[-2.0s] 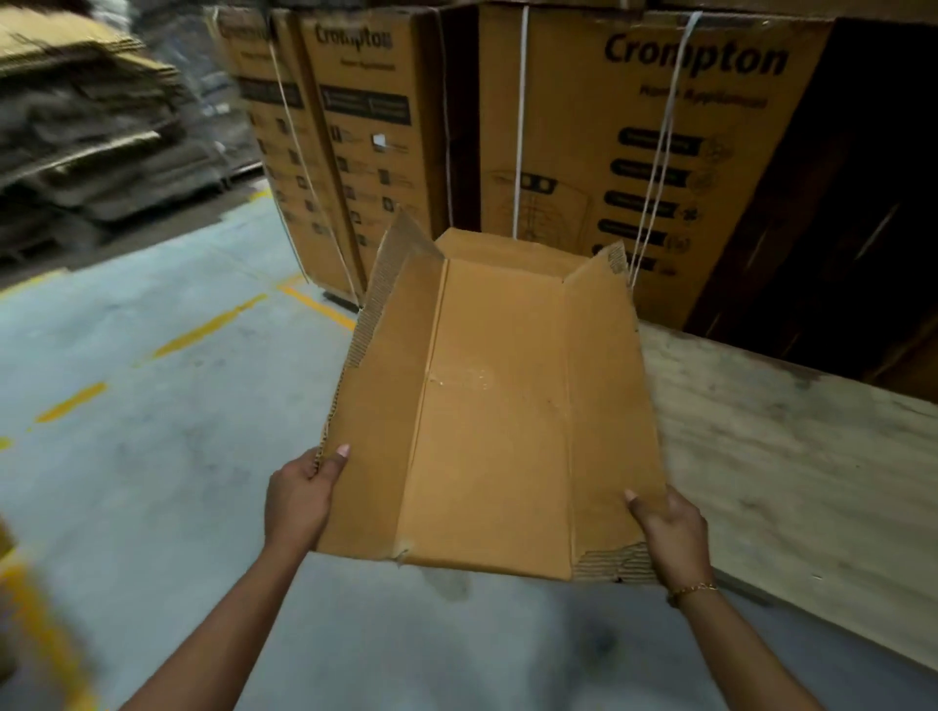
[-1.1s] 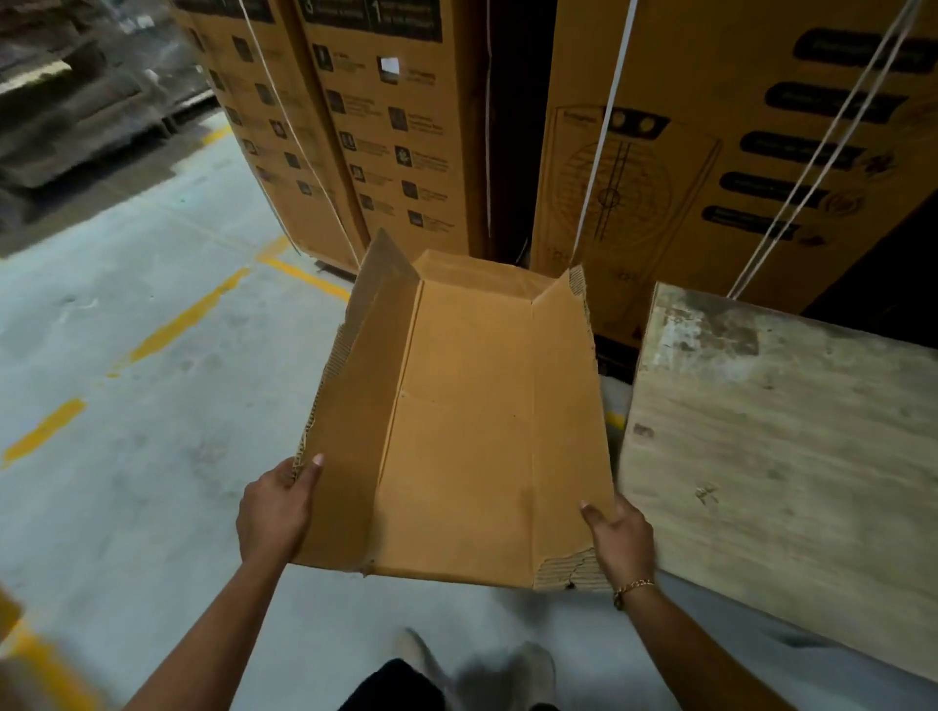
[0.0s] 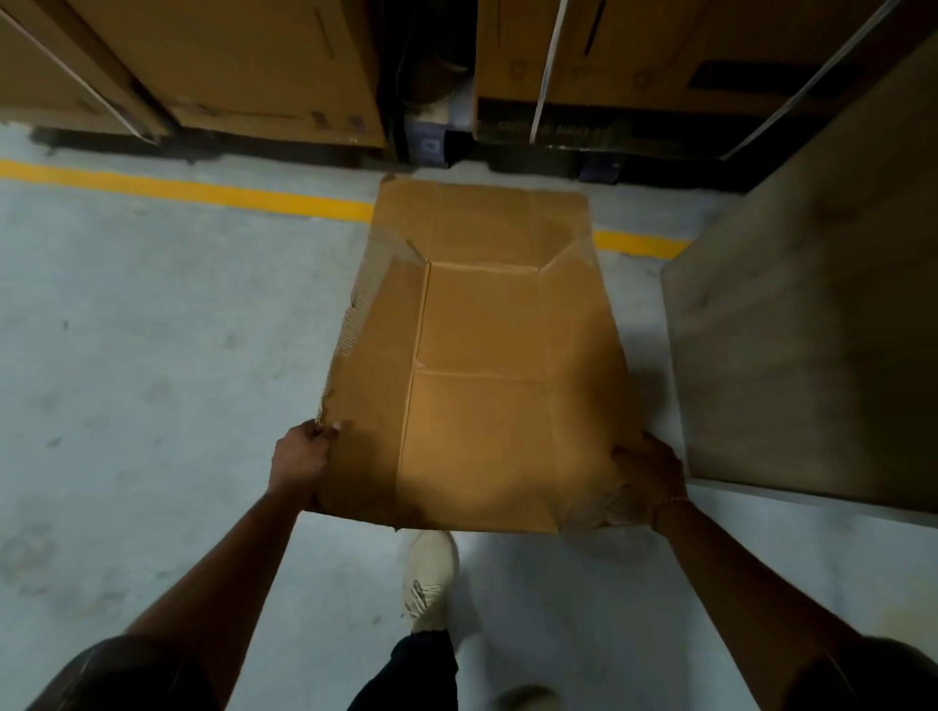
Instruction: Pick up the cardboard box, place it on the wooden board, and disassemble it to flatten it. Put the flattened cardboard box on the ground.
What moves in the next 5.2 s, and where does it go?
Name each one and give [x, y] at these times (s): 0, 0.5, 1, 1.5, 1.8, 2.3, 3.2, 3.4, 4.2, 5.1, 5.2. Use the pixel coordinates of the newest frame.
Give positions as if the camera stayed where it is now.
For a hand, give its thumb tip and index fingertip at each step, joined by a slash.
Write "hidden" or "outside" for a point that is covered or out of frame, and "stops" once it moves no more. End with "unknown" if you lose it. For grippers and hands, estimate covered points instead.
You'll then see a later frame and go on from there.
plain flattened cardboard box: [478, 384] [467, 385] [765, 567] stops
left hand: [341, 419]/[332, 430] [349, 438]/[334, 425] [369, 362]/[342, 306] unknown
right hand: [608, 448]/[617, 438] [572, 455]/[587, 438] [631, 416]/[667, 360] unknown

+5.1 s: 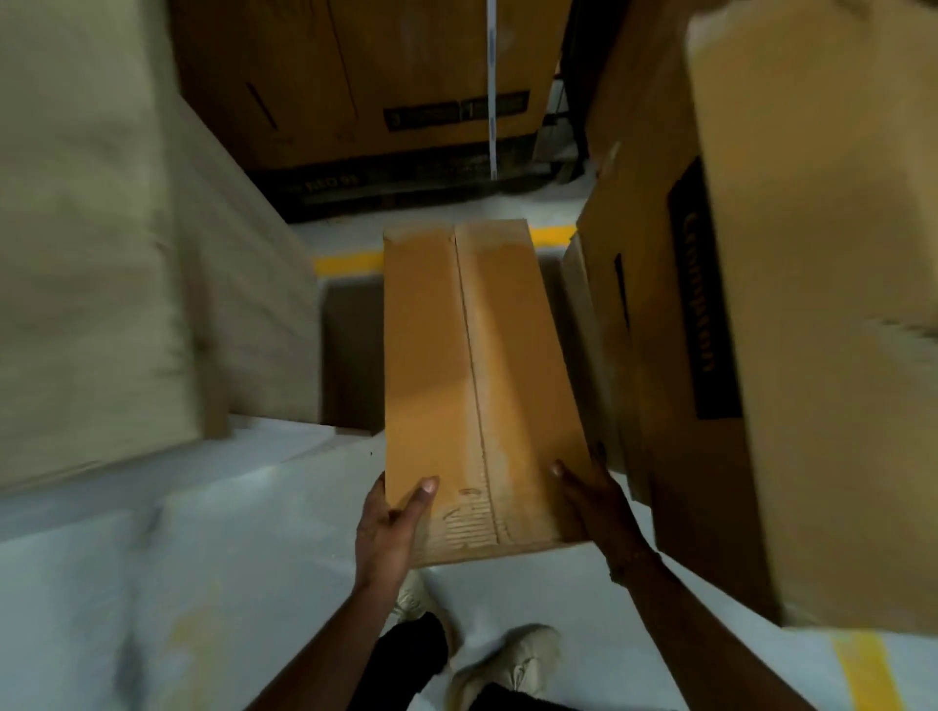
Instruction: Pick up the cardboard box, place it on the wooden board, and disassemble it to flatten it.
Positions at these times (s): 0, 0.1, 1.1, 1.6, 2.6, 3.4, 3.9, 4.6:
Crompton cardboard box: [476, 388] [485, 383] hidden hidden hidden hidden hidden outside
left hand: [434, 480]/[412, 466] [430, 504]/[401, 479] unknown
right hand: [553, 465]/[564, 443] [581, 491]/[585, 463] unknown

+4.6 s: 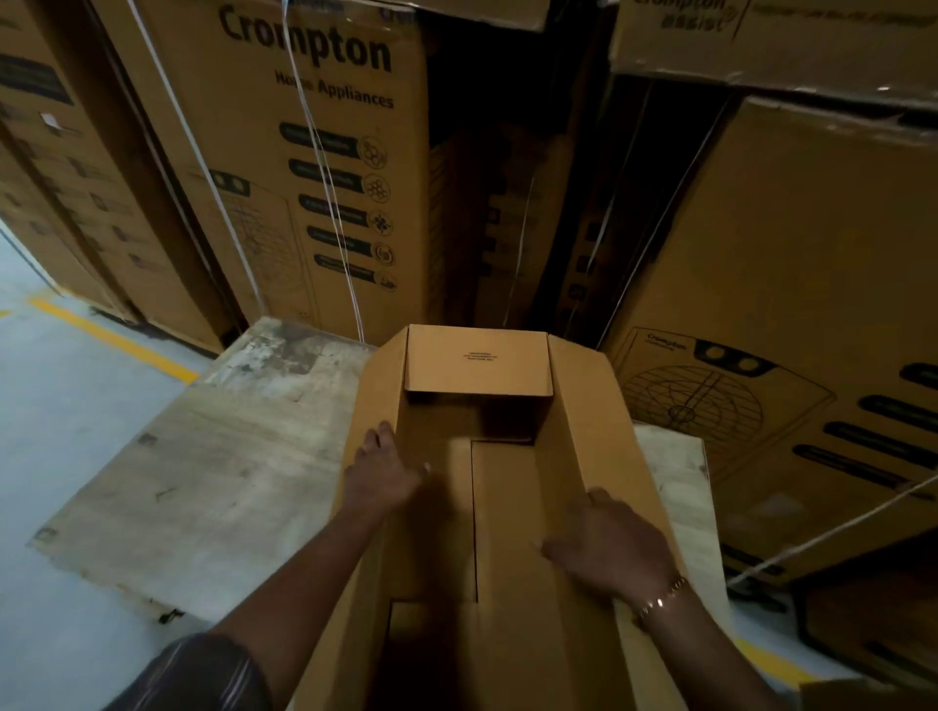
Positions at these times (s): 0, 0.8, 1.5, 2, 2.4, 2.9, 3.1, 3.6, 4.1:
Crompton cardboard box: [484, 520] [477, 465] [478, 472] [488, 536] [498, 520] [405, 455] [406, 451] [415, 479] [404, 484]
left hand: [427, 463]/[380, 420] [407, 459]/[385, 409] [420, 458]/[392, 411] [402, 656]/[362, 604] [403, 658]/[409, 624] [359, 522]/[374, 517] [360, 513]/[364, 498] [310, 501]/[340, 525] [261, 504]/[264, 521]
right hand: [529, 539]/[560, 493] [505, 350]/[515, 320] [547, 456]/[568, 389] [607, 684]/[595, 605] [582, 639]/[598, 547] [355, 523]/[386, 488] [433, 525]/[509, 507] [358, 539]/[439, 478] [376, 554]/[475, 500]

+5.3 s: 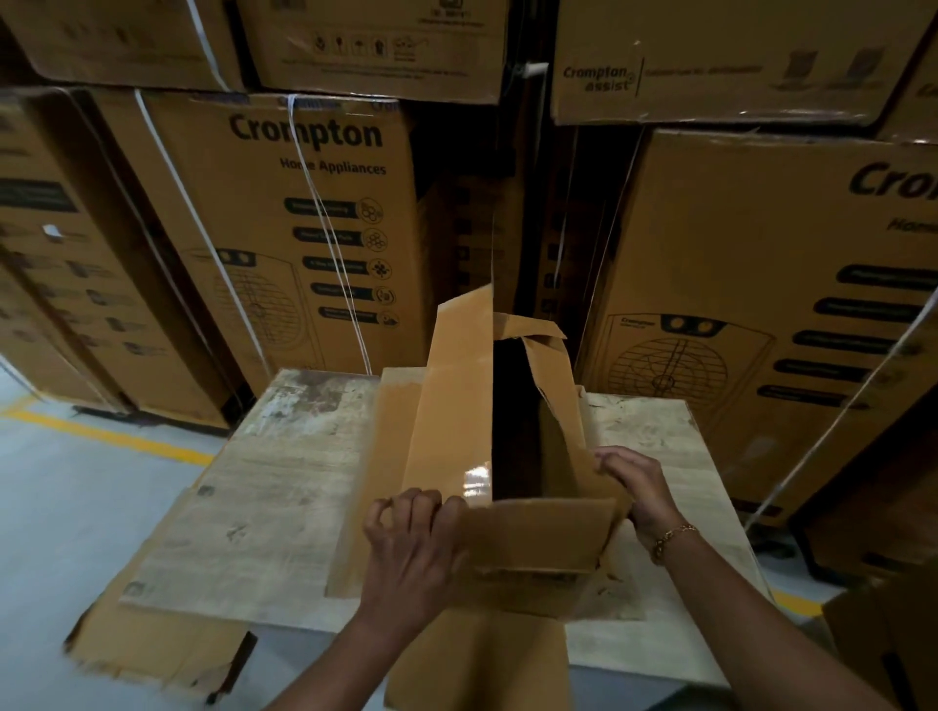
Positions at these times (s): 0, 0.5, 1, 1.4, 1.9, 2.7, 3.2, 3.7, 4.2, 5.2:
Crompton cardboard box: [491, 476] [486, 480] [480, 457] [467, 442] [408, 419] [453, 442] [457, 475] [443, 366] [458, 544] [445, 543]
left hand: [467, 568]/[455, 511] [457, 582]/[422, 558] [481, 533]/[408, 478] [395, 475]/[401, 508] [398, 438]/[385, 483] [376, 542]/[393, 464] [329, 558]/[361, 530] [283, 396]/[296, 387] [281, 707]/[329, 668] [314, 585]/[311, 612]
right hand: [595, 456]/[584, 455] [504, 528]/[541, 480] [494, 493]/[515, 473] [576, 463]/[560, 448] [548, 487]/[547, 487] [545, 496]/[585, 452] [565, 584]/[536, 536] [594, 430]/[575, 402] outside/[526, 691] [577, 614]/[595, 639]

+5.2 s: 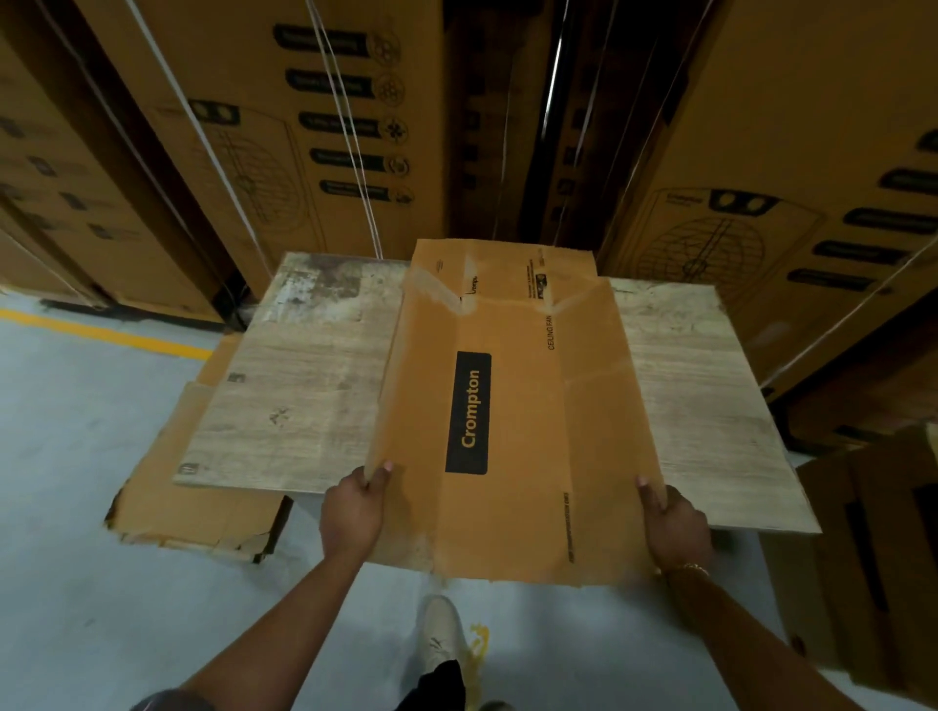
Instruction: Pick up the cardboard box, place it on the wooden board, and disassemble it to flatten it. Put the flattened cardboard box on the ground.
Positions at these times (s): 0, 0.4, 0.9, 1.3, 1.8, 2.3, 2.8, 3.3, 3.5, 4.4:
Crompton cardboard box: [510, 418] [409, 409] [81, 407] outside [38, 401] [115, 410] [199, 434] [216, 445] stops
left hand: [388, 458]/[383, 482] [209, 515]/[216, 557] outside outside outside outside [93, 445]/[88, 466] [96, 451]/[98, 451] [64, 415]/[75, 405] [118, 344]/[177, 314]
right hand: [644, 474]/[650, 495] [555, 486]/[557, 491] [190, 467]/[222, 473] [88, 424]/[133, 436] [114, 430]/[117, 448] [152, 436]/[160, 453] [229, 467]/[245, 476] [197, 476]/[220, 476] [140, 435]/[184, 439] [187, 415]/[257, 407]

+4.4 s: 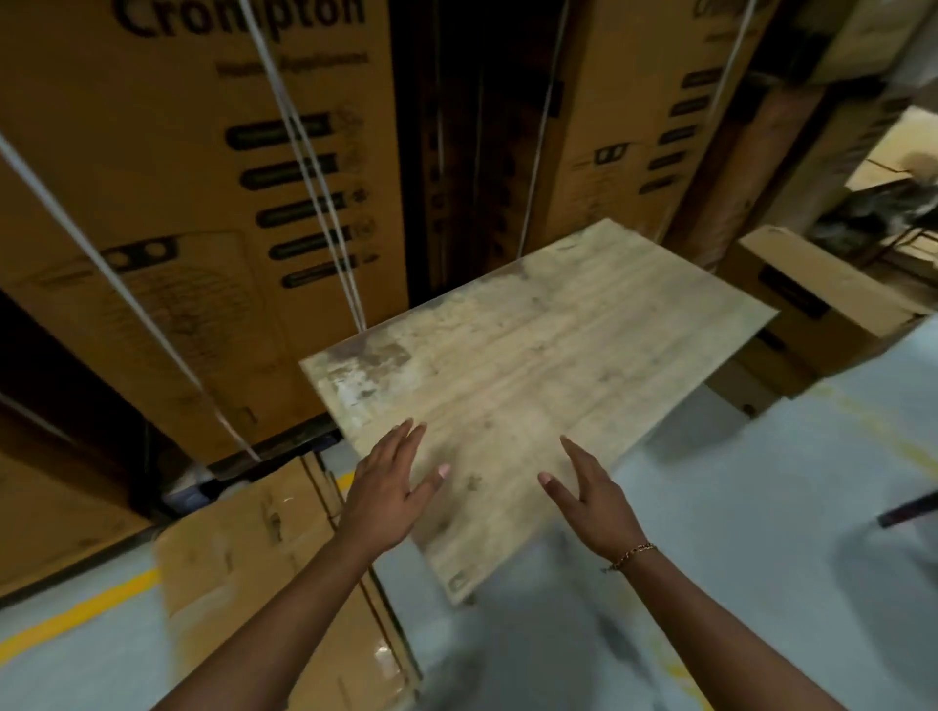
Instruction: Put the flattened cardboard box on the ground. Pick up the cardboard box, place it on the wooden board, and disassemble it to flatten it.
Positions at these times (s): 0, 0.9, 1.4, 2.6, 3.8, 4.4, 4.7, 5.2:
Crompton cardboard box with torn patch: [821, 293] [821, 293] [821, 293] [833, 284] [844, 232] [703, 252] [649, 276] [641, 281]
left hand: [444, 465]/[423, 422] [794, 290]/[768, 279] [882, 260]/[851, 253] [866, 298]/[834, 319] outside [807, 263]/[772, 287] [739, 273]/[701, 300] [755, 308]/[679, 315]
right hand: [545, 474]/[565, 435] [861, 327]/[864, 326] outside [903, 282]/[893, 301] outside/[882, 223] [810, 207]/[748, 226] [741, 239]/[687, 253] [754, 285]/[698, 250]

